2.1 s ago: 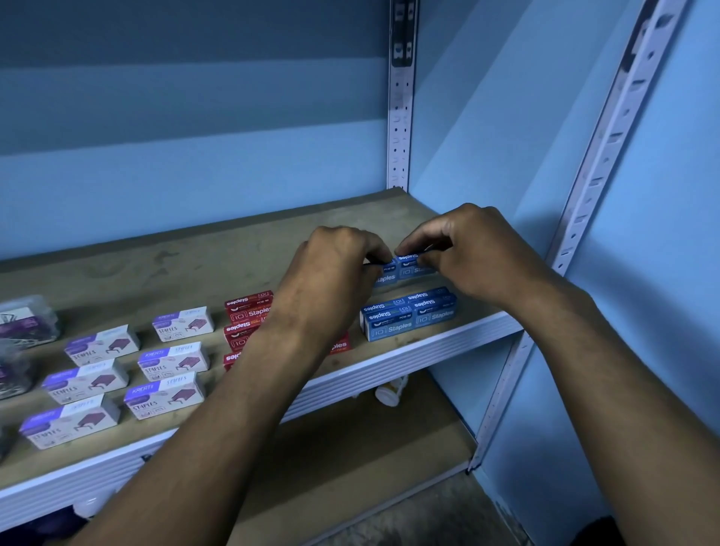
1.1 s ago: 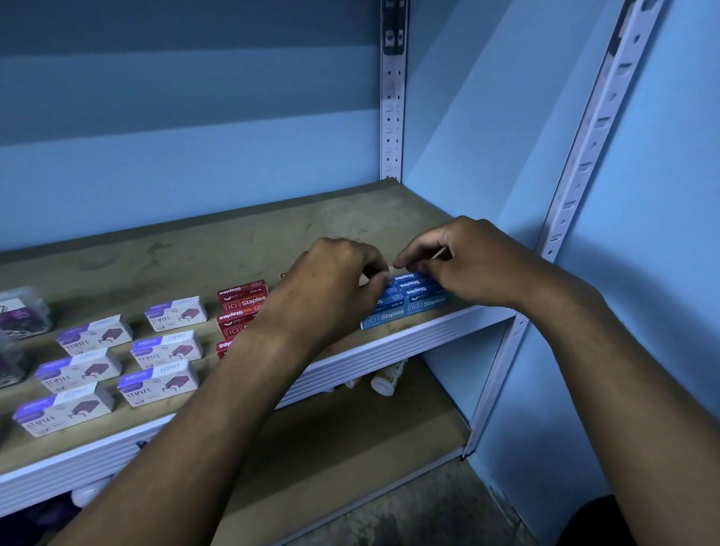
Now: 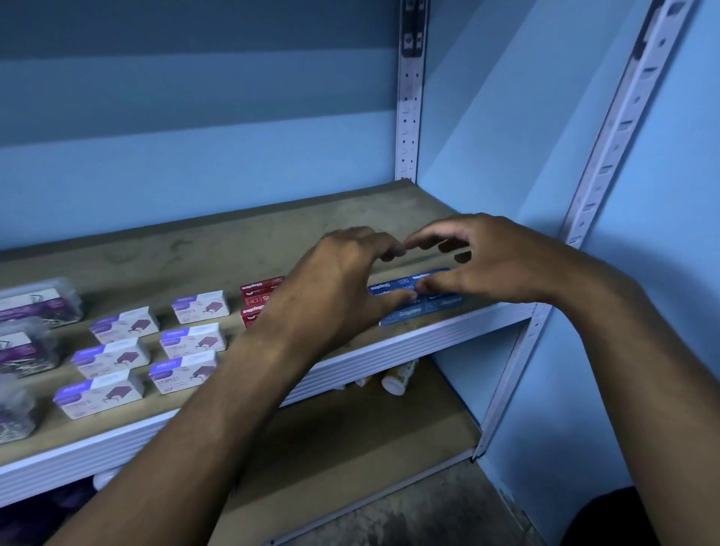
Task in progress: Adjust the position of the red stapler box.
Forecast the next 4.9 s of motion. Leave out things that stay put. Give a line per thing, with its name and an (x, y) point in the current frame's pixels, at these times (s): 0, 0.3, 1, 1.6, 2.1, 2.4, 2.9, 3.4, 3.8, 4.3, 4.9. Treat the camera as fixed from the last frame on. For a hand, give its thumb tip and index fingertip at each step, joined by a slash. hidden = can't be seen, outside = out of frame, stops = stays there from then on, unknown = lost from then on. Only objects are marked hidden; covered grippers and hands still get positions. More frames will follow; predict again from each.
red staples box: (253, 315) (259, 314) (273, 312) (275, 308) (276, 317) (280, 321) (285, 323) (288, 321) (278, 326) stops
red staples box: (255, 343) (255, 343) (255, 343) (255, 343) (255, 343) (255, 343) (266, 351) (280, 346) stops
left hand: (414, 293)/(408, 245) (312, 286)/(320, 258) (278, 308)/(296, 286) (278, 299)/(298, 277) (279, 310)/(303, 281) (277, 309)/(306, 286) (297, 346)/(311, 275) (309, 343)/(315, 280) (270, 292)/(284, 244) (272, 286)/(285, 270) (275, 290)/(287, 243)
right hand: (413, 286)/(398, 242) (365, 275)/(344, 251) (327, 298)/(303, 286) (323, 292)/(304, 284) (324, 299)/(305, 294) (323, 298)/(305, 300) (319, 334)/(302, 311) (318, 334)/(299, 310) (326, 271)/(306, 250) (318, 276)/(299, 268) (317, 277)/(295, 268)

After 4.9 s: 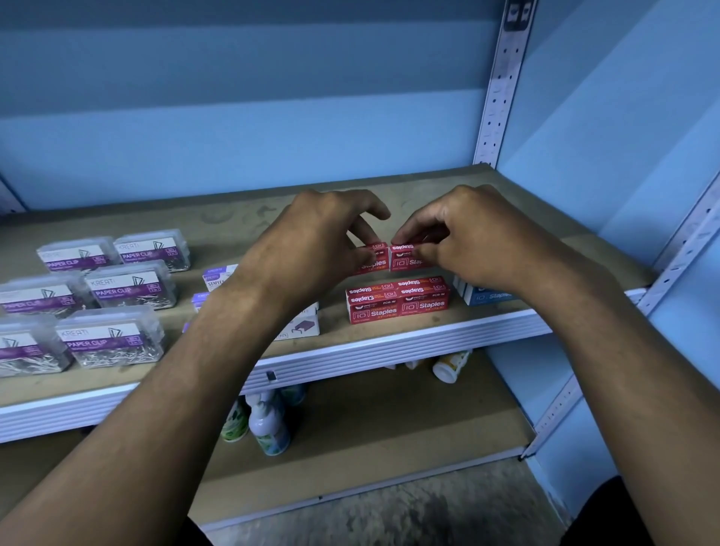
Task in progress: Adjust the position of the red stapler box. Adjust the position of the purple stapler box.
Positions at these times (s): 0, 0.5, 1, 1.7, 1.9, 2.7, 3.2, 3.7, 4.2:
red staples box: (370, 258) (372, 276) (373, 282) (374, 283) (363, 285) hidden hidden hidden hidden
red staples box: (412, 256) (412, 273) (414, 277) (415, 277) hidden hidden hidden hidden hidden
purple and white staples box: (201, 301) (201, 301) (201, 301) (201, 301) (204, 301) (213, 305) (209, 303) (210, 315) (209, 317)
left hand: (374, 258)/(391, 213) (373, 276)/(388, 239) (385, 263)/(391, 243) (399, 315)/(399, 229) (368, 278)/(368, 213) (219, 302)/(235, 281) (217, 299)/(233, 282) (210, 303)/(236, 300) (231, 336)/(234, 306)
right hand: (412, 250)/(392, 239) (413, 264)/(392, 262) (412, 264)/(389, 264) (398, 312)/(377, 245) (376, 273)/(358, 231) (275, 299)/(262, 283) (269, 295)/(252, 282) (266, 296)/(252, 297) (264, 345)/(262, 310)

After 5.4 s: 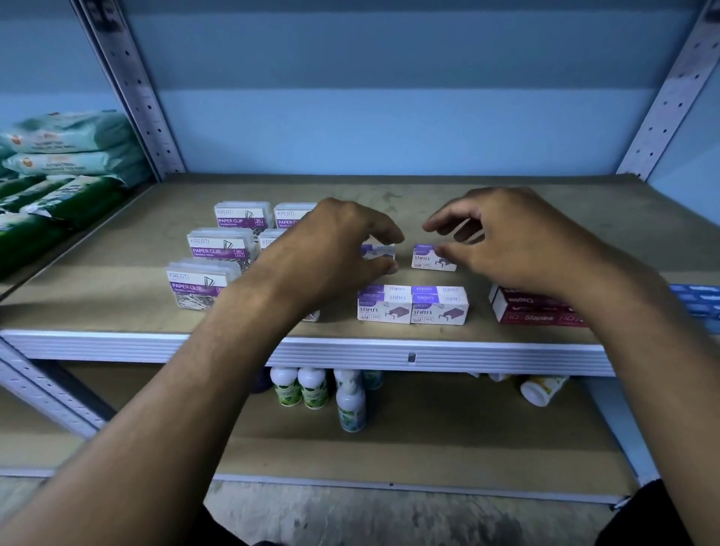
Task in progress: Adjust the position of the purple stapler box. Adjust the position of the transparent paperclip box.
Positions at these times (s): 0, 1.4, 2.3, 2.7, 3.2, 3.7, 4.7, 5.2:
purple and white staples box: (377, 257) (387, 278) (387, 282) stops
purple and white staples box: (434, 258) (434, 277) (434, 282) stops
transparent paperclip box: (272, 239) (272, 239) (272, 239) (272, 239) (272, 239) (272, 239) (272, 239) (288, 250)
left hand: (400, 261)/(405, 234) (377, 272)/(415, 264) (404, 273)/(416, 266) (409, 315)/(407, 281) (411, 312)/(408, 278) (384, 276)/(384, 241) (244, 230)/(244, 210) (218, 241)/(241, 219)
right hand: (433, 250)/(422, 228) (437, 271)/(417, 267) (418, 293)/(407, 274) (423, 323)/(414, 285) (424, 320)/(413, 281) (411, 270)/(390, 214) (288, 227)/(273, 199) (287, 249)/(269, 223)

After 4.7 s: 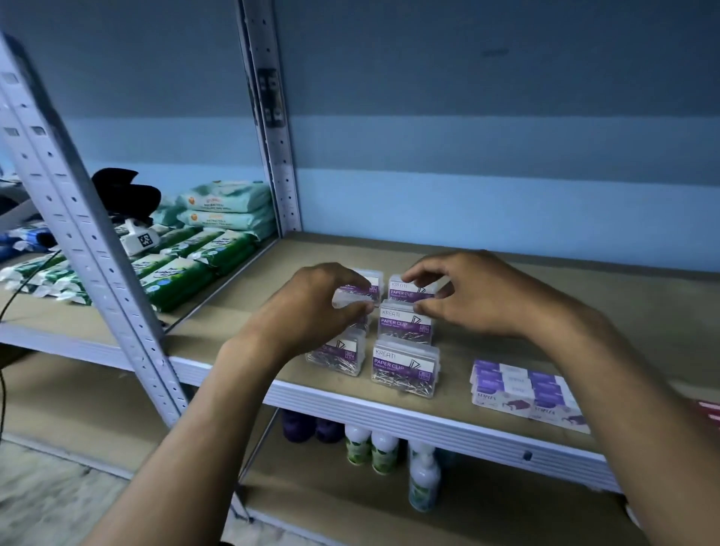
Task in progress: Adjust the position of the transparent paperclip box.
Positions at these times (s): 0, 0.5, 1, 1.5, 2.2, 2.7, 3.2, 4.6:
transparent paperclip box: (351, 307) (349, 313) (345, 312) (343, 326) stops
transparent paperclip box: (406, 322) (404, 322) (408, 321) (408, 337) stops
left hand: (373, 302)/(370, 282) (343, 306)/(365, 289) (342, 304)/(365, 289) (338, 315)/(363, 308) (344, 355)/(358, 305) (353, 358)/(365, 309) (364, 292)/(360, 263) (363, 272)/(373, 255)
right hand: (413, 305)/(399, 277) (404, 322)/(388, 295) (411, 315)/(394, 289) (410, 332)/(391, 318) (395, 382)/(386, 317) (393, 376)/(384, 312) (394, 301)/(400, 278) (435, 278)/(409, 268)

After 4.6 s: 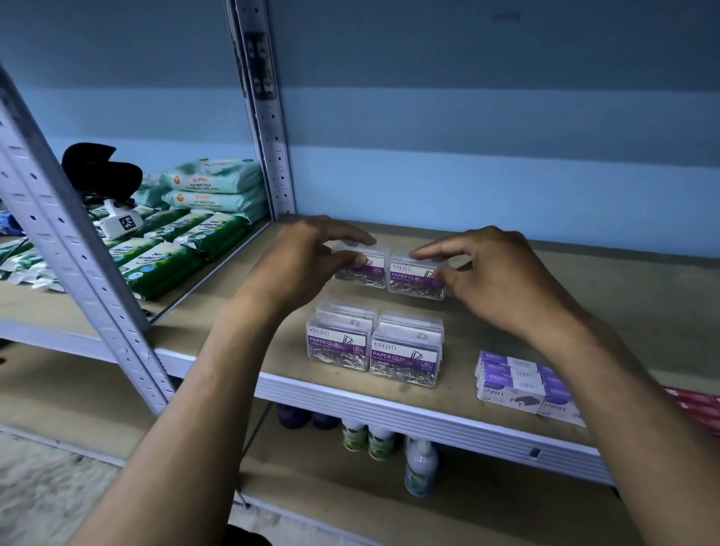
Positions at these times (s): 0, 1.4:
transparent paperclip box: (361, 266) (356, 309)
transparent paperclip box: (416, 276) (409, 315)
left hand: (363, 259)/(374, 241) (362, 295)/(368, 269)
right hand: (440, 265)/(413, 255) (406, 317)/(399, 294)

